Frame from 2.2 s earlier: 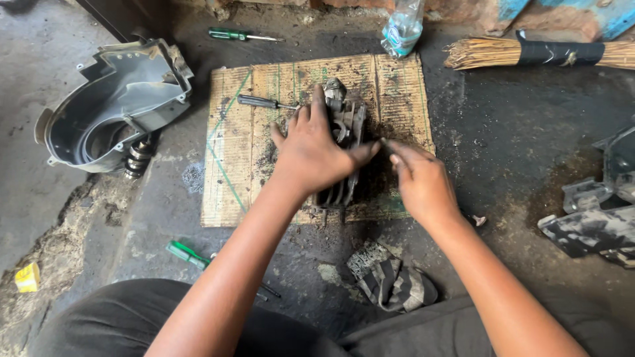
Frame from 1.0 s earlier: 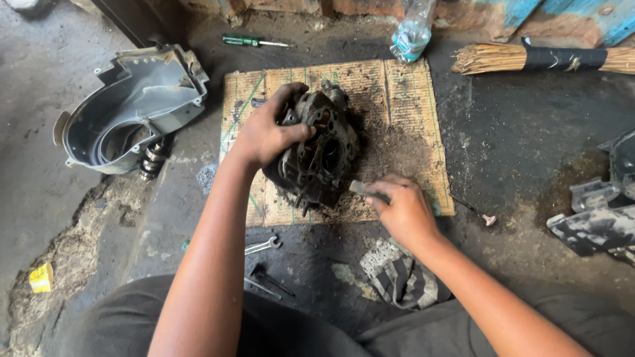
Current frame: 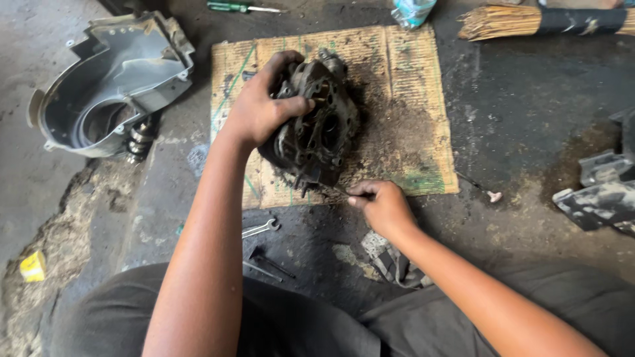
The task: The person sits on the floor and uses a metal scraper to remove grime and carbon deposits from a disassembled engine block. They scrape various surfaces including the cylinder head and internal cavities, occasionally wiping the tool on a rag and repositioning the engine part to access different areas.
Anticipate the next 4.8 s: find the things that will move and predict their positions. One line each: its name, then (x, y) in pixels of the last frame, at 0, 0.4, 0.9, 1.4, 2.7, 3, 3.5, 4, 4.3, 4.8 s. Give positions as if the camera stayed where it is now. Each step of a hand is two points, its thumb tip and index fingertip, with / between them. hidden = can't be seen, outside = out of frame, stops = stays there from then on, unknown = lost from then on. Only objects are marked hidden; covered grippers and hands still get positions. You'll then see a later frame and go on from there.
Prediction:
grimy finned engine cylinder head: (312, 121) (310, 123) (312, 122) (323, 123) (344, 123) (338, 122) (333, 119) (326, 115) stops
flat metal scraper blade: (348, 192) (350, 181) (406, 128) (388, 137) (377, 176) (390, 163) (376, 165) (355, 163) stops
left hand: (303, 110)/(294, 59) (304, 109)/(296, 61) (307, 107)/(301, 61) (329, 103)/(303, 63) (358, 105)/(325, 64) (345, 98)/(319, 62) (335, 97)/(313, 66) (324, 98)/(306, 62) stops
right hand: (347, 200)/(346, 193) (354, 191)/(354, 184) (406, 142)/(406, 128) (389, 151)/(389, 140) (375, 173)/(376, 189) (387, 164)/(382, 170) (378, 162)/(373, 160) (357, 179)/(357, 169) (351, 180)/(351, 173) (352, 176)/(353, 175)

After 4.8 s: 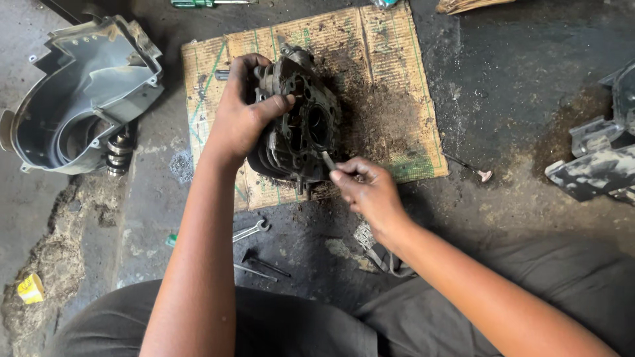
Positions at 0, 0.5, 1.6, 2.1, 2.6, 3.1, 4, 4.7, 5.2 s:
grimy finned engine cylinder head: (296, 119) (292, 123) (310, 119) (141, 205) (147, 208) (189, 163) (137, 198) (137, 198) (146, 186)
flat metal scraper blade: (330, 163) (330, 167) (477, 60) (510, 130) (500, 232) stops
striped dirty rag: (382, 252) (382, 252) (382, 252) (382, 252) (399, 257) (372, 225) (400, 223) (471, 187) (467, 185)
left hand: (289, 103)/(267, 65) (285, 102)/(265, 65) (309, 117)/(282, 103) (146, 183)/(101, 163) (144, 180)/(85, 178) (183, 146)/(114, 114) (414, 213)/(383, 150) (286, 181)/(270, 172) (251, 178)/(242, 162)
right hand: (334, 177)/(335, 175) (333, 180)/(333, 172) (477, 71)/(477, 63) (508, 128)/(523, 128) (409, 269)/(397, 224) (380, 233)/(363, 213) (394, 191)/(402, 161) (454, 139)/(471, 139) (446, 151)/(469, 141)

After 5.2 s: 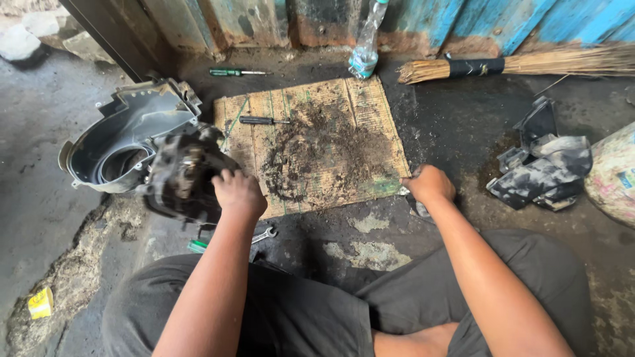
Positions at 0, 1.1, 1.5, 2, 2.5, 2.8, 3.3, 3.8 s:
grimy finned engine cylinder head: (190, 178) (175, 179) stops
striped dirty rag: (416, 199) (413, 190) (412, 193) (424, 202) (375, 175) (271, 216) (286, 170) (299, 139)
stained cardboard sheet: (313, 147) (308, 143) (310, 147) (316, 152) (308, 161) stops
left hand: (256, 196)/(248, 185) (270, 204)/(263, 201) (278, 212)/(271, 210) (278, 215)/(276, 218) (257, 195)/(256, 189) (250, 191)/(249, 184) (255, 192)/(252, 185) (258, 188)/(255, 183)
right hand: (401, 182)/(417, 176) (401, 167)/(407, 175) (400, 171)/(405, 173) (412, 184)/(420, 184) (368, 184)/(379, 156) (275, 225)/(263, 216) (285, 176)/(282, 172) (301, 142)/(296, 135)

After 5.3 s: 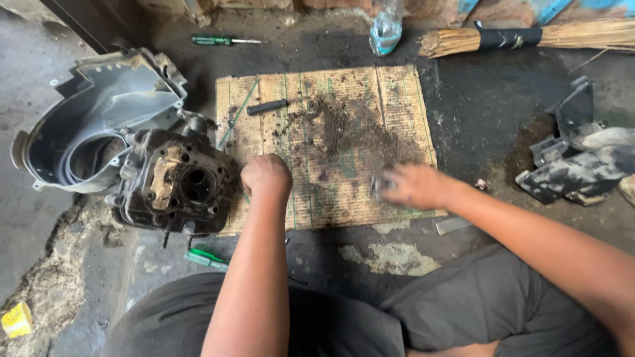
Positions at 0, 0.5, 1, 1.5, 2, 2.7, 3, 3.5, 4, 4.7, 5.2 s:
striped dirty rag: (385, 185) (319, 209) (286, 158) (267, 142) (314, 138) (431, 126) (417, 133) (420, 189) (382, 113) (337, 145) (309, 108)
left hand: (278, 172)/(271, 168) (279, 173)/(272, 170) (283, 170)/(273, 169) (278, 168)/(270, 165) (283, 169)/(274, 170) (287, 174)/(279, 174) (285, 178)/(275, 178) (289, 172)/(280, 171) (295, 171)/(278, 177) (293, 176)/(274, 175) (291, 177)/(269, 175)
right hand: (393, 203)/(377, 193) (330, 213)/(330, 210) (288, 176)/(284, 155) (275, 145)/(263, 132) (323, 145)/(309, 138) (421, 129)/(430, 117) (403, 145)/(421, 129) (408, 194)/(432, 172) (378, 118)/(390, 94) (348, 149)/(339, 144) (310, 115)/(302, 111)

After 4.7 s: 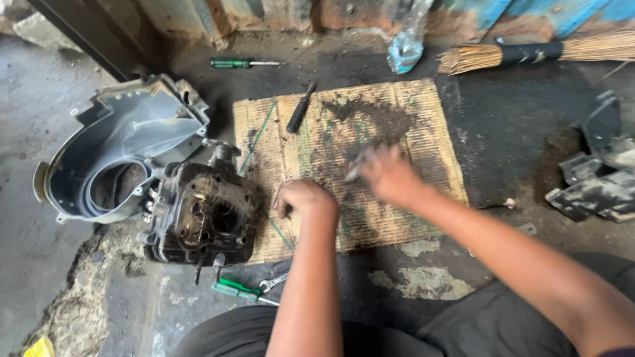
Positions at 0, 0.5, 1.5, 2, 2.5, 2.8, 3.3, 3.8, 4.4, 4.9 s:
striped dirty rag: (360, 167) (329, 129) (365, 147) (398, 165) (347, 143) (337, 112) (321, 104) (437, 103) (411, 97) (397, 112)
left hand: (316, 199)/(295, 198) (313, 200)/(290, 198) (320, 197)/(293, 196) (315, 188)/(295, 188) (325, 158)/(312, 172) (310, 148)/(304, 156) (312, 144)/(301, 139) (325, 163)/(316, 165) (325, 174)/(318, 176) (326, 170)/(317, 173)
right hand: (372, 171)/(362, 165) (331, 136)/(323, 132) (371, 165)/(366, 155) (415, 178)/(396, 163) (363, 151)/(351, 132) (347, 123)/(341, 104) (324, 113)/(326, 100) (430, 109)/(447, 94) (411, 108)/(427, 87) (398, 124)/(410, 107)

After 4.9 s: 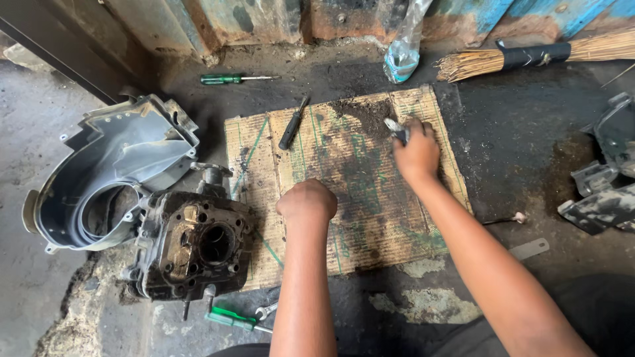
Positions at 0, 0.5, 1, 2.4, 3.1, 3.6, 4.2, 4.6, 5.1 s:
grimy finned engine cylinder head: (195, 245) (195, 245) (195, 245) (195, 245) (195, 245) (195, 245) (195, 245) (195, 245) (213, 237)
striped dirty rag: (397, 129) (376, 156) (311, 134) (364, 99) (407, 131) (361, 150) (433, 213) (508, 196) (523, 188)
left hand: (321, 195)/(312, 196) (322, 196)/(312, 193) (326, 198)/(315, 190) (328, 199)/(310, 189) (328, 198)/(311, 189) (328, 196)/(311, 189) (318, 196)/(305, 192) (259, 206)/(241, 194) (206, 224)/(156, 226)
right hand: (398, 141)/(410, 123) (384, 169)/(386, 147) (324, 139)/(312, 126) (380, 102)/(359, 91) (416, 140)/(414, 119) (376, 152)/(359, 145) (458, 225)/(437, 212) (512, 187)/(521, 175) (526, 181)/(535, 163)

